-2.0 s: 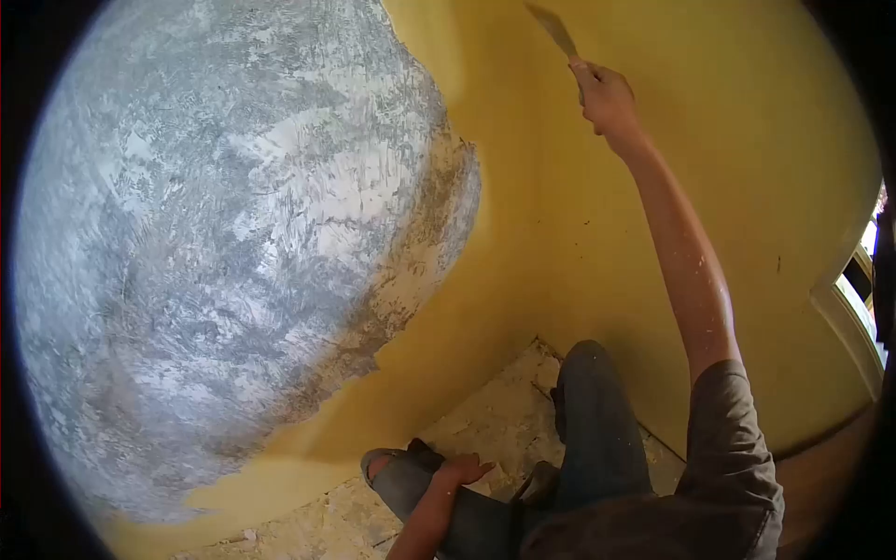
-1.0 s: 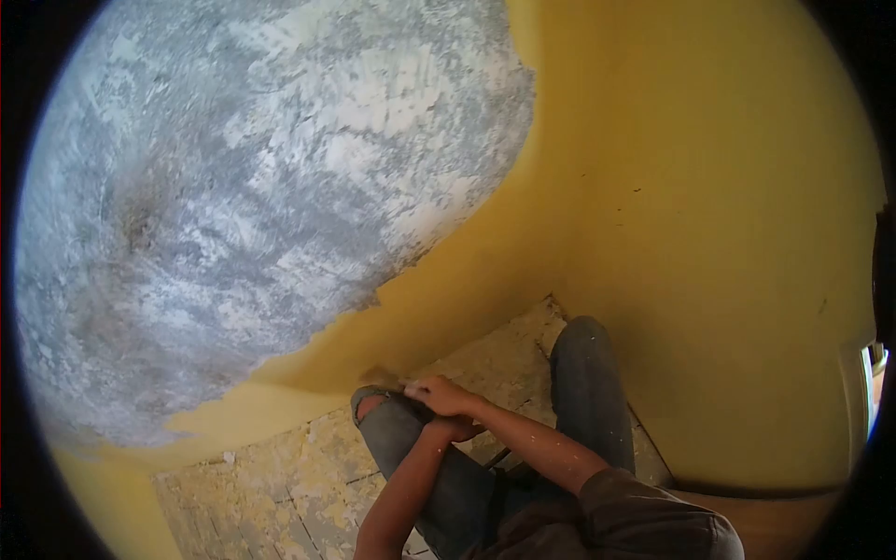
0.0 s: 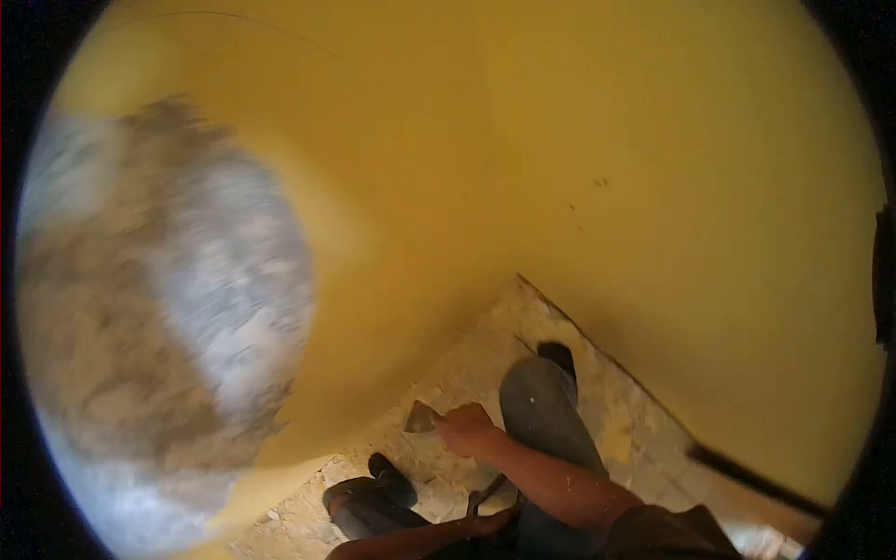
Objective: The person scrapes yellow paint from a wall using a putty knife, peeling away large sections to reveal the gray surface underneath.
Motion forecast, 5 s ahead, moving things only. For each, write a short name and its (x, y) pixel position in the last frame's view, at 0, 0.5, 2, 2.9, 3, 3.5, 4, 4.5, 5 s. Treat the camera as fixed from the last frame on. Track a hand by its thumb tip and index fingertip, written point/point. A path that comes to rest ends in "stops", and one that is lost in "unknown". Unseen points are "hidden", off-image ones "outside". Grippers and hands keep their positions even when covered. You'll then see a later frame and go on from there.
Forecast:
metal putty knife: (435, 421) (414, 428) (424, 448) (415, 415) (412, 417) (417, 436) (360, 510) (318, 472) (304, 448)
dark plastic stool: (496, 510) (474, 529) (486, 502) outside outside (442, 546) (430, 541) stops
left hand: (512, 514)/(516, 509) (461, 555)/(468, 553) (481, 519)/(483, 510) outside/(437, 552) outside/(439, 556) (434, 526)/(421, 531) (368, 521)/(377, 515) (309, 499)/(317, 477) (301, 483)/(304, 459)
right hand: (454, 434)/(441, 417) (426, 451)/(423, 427) (422, 467)/(439, 452) (413, 435)/(430, 422) (410, 437)/(426, 424) (410, 451)/(430, 438) (349, 520)/(365, 508) (316, 477)/(306, 482) (302, 466)/(301, 467)

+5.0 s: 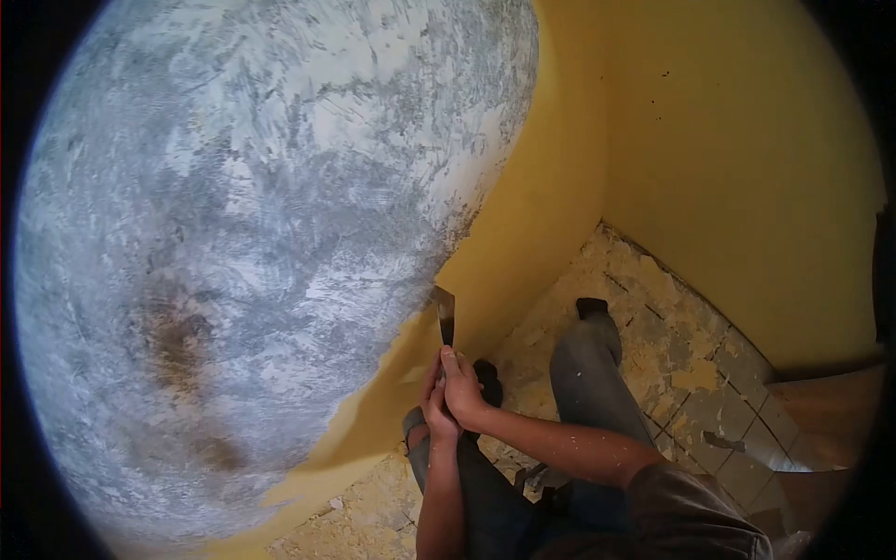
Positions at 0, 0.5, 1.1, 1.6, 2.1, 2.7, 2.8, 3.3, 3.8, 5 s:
metal putty knife: (447, 333) (454, 338) (458, 331) (464, 317) (457, 333) (464, 332) (463, 333) (460, 330) (475, 301) (457, 324)
left hand: (438, 377)/(440, 354) (447, 374)/(452, 364) (455, 359)/(466, 356) (462, 340)/(467, 334) (456, 357)/(464, 364) (473, 359)/(477, 355) (467, 360)/(468, 353) (460, 355)/(476, 358) (482, 329)/(483, 332) (496, 358)/(468, 328)
right hand: (448, 348)/(437, 363) (454, 342)/(445, 364) (455, 330)/(453, 351) (462, 307)/(455, 331) (453, 322)/(450, 350) (457, 317)/(463, 349) (457, 322)/(461, 353) (456, 314)/(458, 347) (471, 285)/(472, 315) (448, 314)/(450, 341)

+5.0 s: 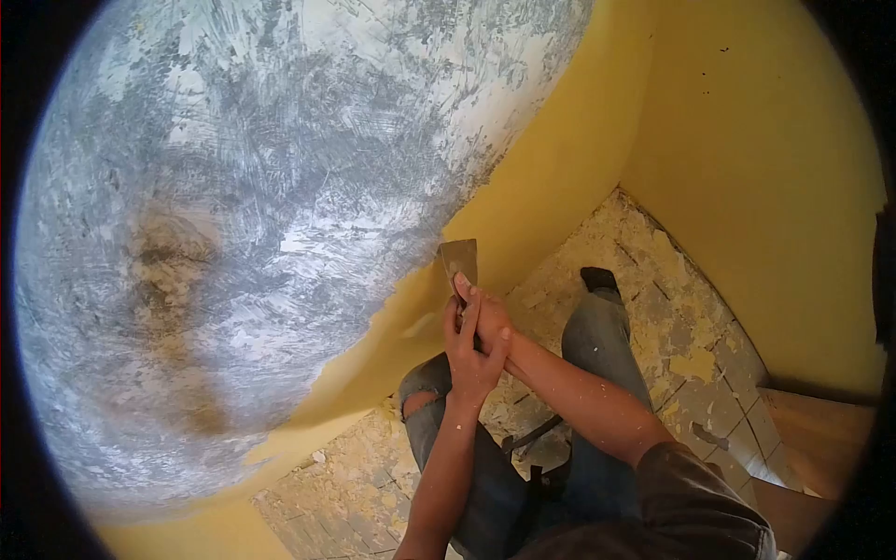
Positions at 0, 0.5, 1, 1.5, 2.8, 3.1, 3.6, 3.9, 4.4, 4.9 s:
metal putty knife: (463, 286) (467, 253) (466, 285) (463, 282) (490, 248) (464, 277) (459, 282) (456, 278) (492, 236) (465, 284)
left hand: (506, 329)/(476, 291) (497, 312)/(472, 270) (501, 330)/(458, 294) (456, 314)/(459, 301) (491, 285)/(495, 291) (497, 317)/(455, 286) (508, 328)/(461, 293) (505, 330)/(441, 285) (538, 300)/(490, 247) (507, 328)/(454, 292)
right hand: (454, 272)/(453, 303) (472, 243)/(465, 277) (465, 269)/(465, 302) (460, 271)/(456, 292) (484, 224)/(478, 252) (457, 264)/(457, 291) (452, 271)/(453, 297) (450, 264)/(451, 293) (496, 220)/(493, 257) (461, 268)/(461, 299)

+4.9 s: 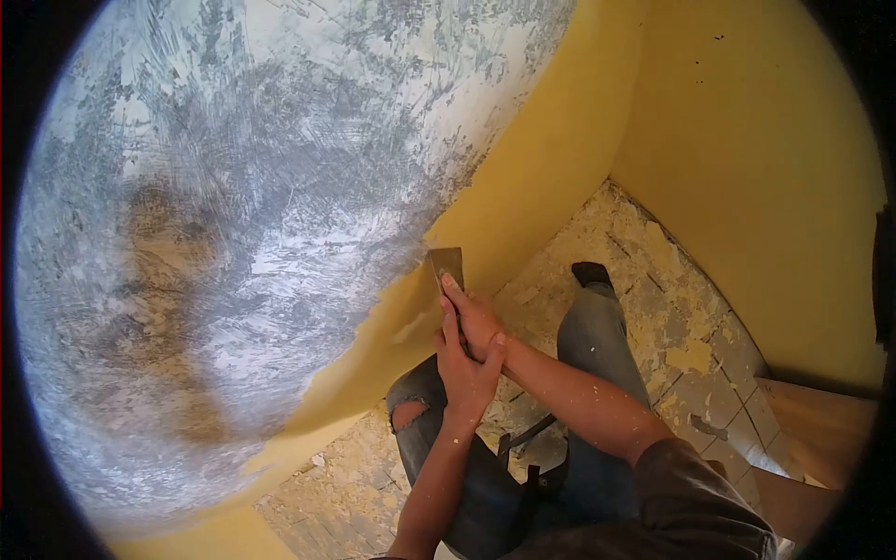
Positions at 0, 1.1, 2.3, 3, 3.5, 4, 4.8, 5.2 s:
left hand: (496, 335)/(440, 299) (504, 330)/(453, 296) (485, 326)/(440, 280) (480, 354)/(430, 315) (499, 341)/(454, 304) (491, 326)/(451, 291) (485, 344)/(451, 303) (486, 328)/(456, 291)
right hand: (446, 274)/(447, 306) (456, 269)/(460, 305) (452, 255)/(442, 286) (463, 274)/(451, 305) (446, 274)/(444, 290) (447, 258)/(441, 274) (453, 259)/(443, 283) (451, 249)/(443, 274)

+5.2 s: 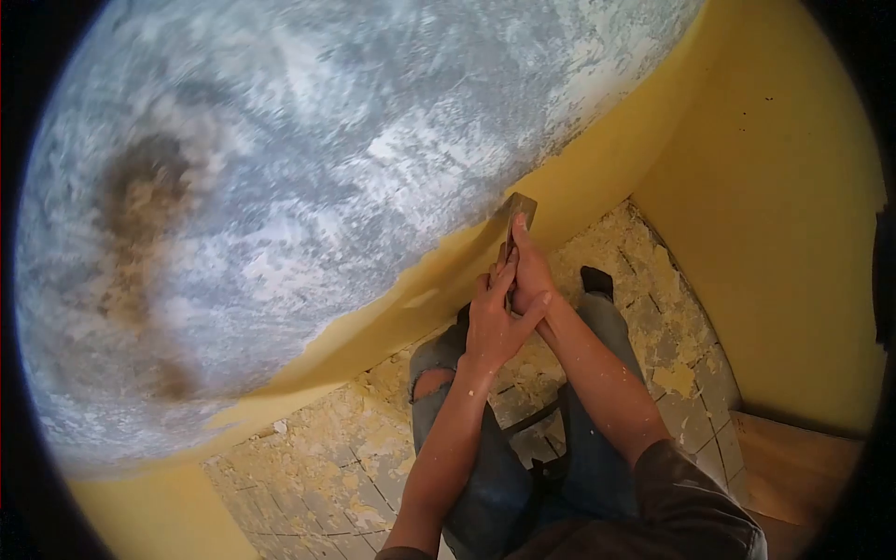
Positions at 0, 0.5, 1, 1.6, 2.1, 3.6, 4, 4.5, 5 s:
metal putty knife: (514, 241) (557, 206) (511, 248) (543, 231) (520, 240) (546, 214) (519, 243) (543, 226) (514, 252)
left hand: (541, 296)/(514, 256) (593, 268)/(566, 225) (544, 296)/(514, 265) (577, 281)/(548, 247) (557, 288)/(531, 262) (579, 272)/(557, 238) (552, 291)/(529, 262) (578, 275)/(556, 246) (544, 294)/(525, 269)
right hand: (518, 213)/(503, 236) (557, 182)/(540, 198) (508, 220)/(494, 243) (540, 203)/(524, 230) (517, 211)/(508, 234) (550, 184)/(529, 211) (517, 210)/(511, 236) (543, 193)/(526, 222) (515, 217)/(497, 250)

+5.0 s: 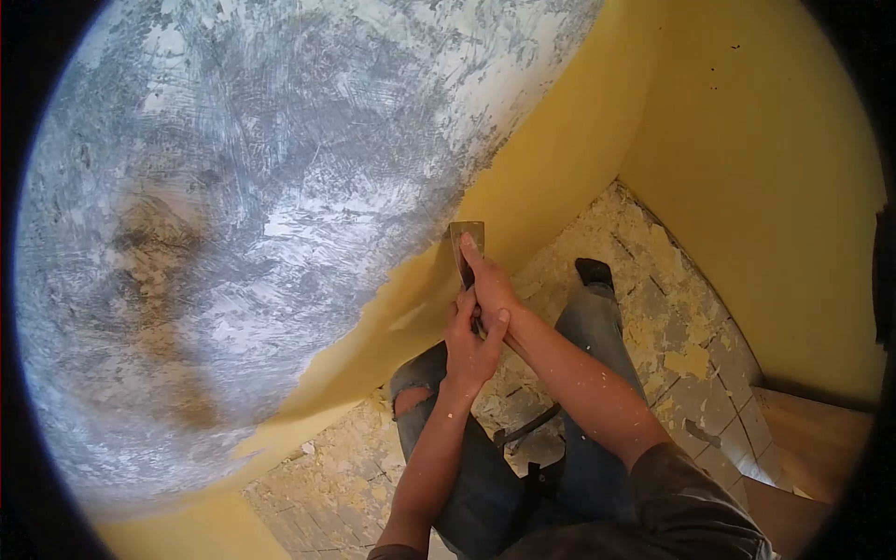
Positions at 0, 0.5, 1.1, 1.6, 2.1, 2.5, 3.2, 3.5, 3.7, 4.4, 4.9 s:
metal putty knife: (469, 270) (468, 262) (494, 231) (466, 272) (475, 258) (473, 265) (488, 239) (483, 247) (482, 248) (505, 223) (497, 235)
left hand: (502, 310)/(483, 286) (500, 304)/(482, 278) (520, 287)/(503, 254) (496, 316)/(477, 289) (506, 299)/(490, 276) (505, 310)/(490, 286) (516, 284)/(502, 258) (515, 297)/(500, 267) (512, 298)/(495, 270) (535, 269)/(520, 240) (528, 282)/(510, 252)
right hand: (464, 235)/(455, 269) (469, 226)/(455, 259) (498, 200)/(478, 222) (462, 239)/(458, 272) (474, 222)/(457, 249) (472, 231)/(463, 262) (488, 206)/(471, 236) (483, 212)/(468, 240) (482, 219)/(473, 246) (496, 189)/(493, 215) (492, 205)/(484, 225)

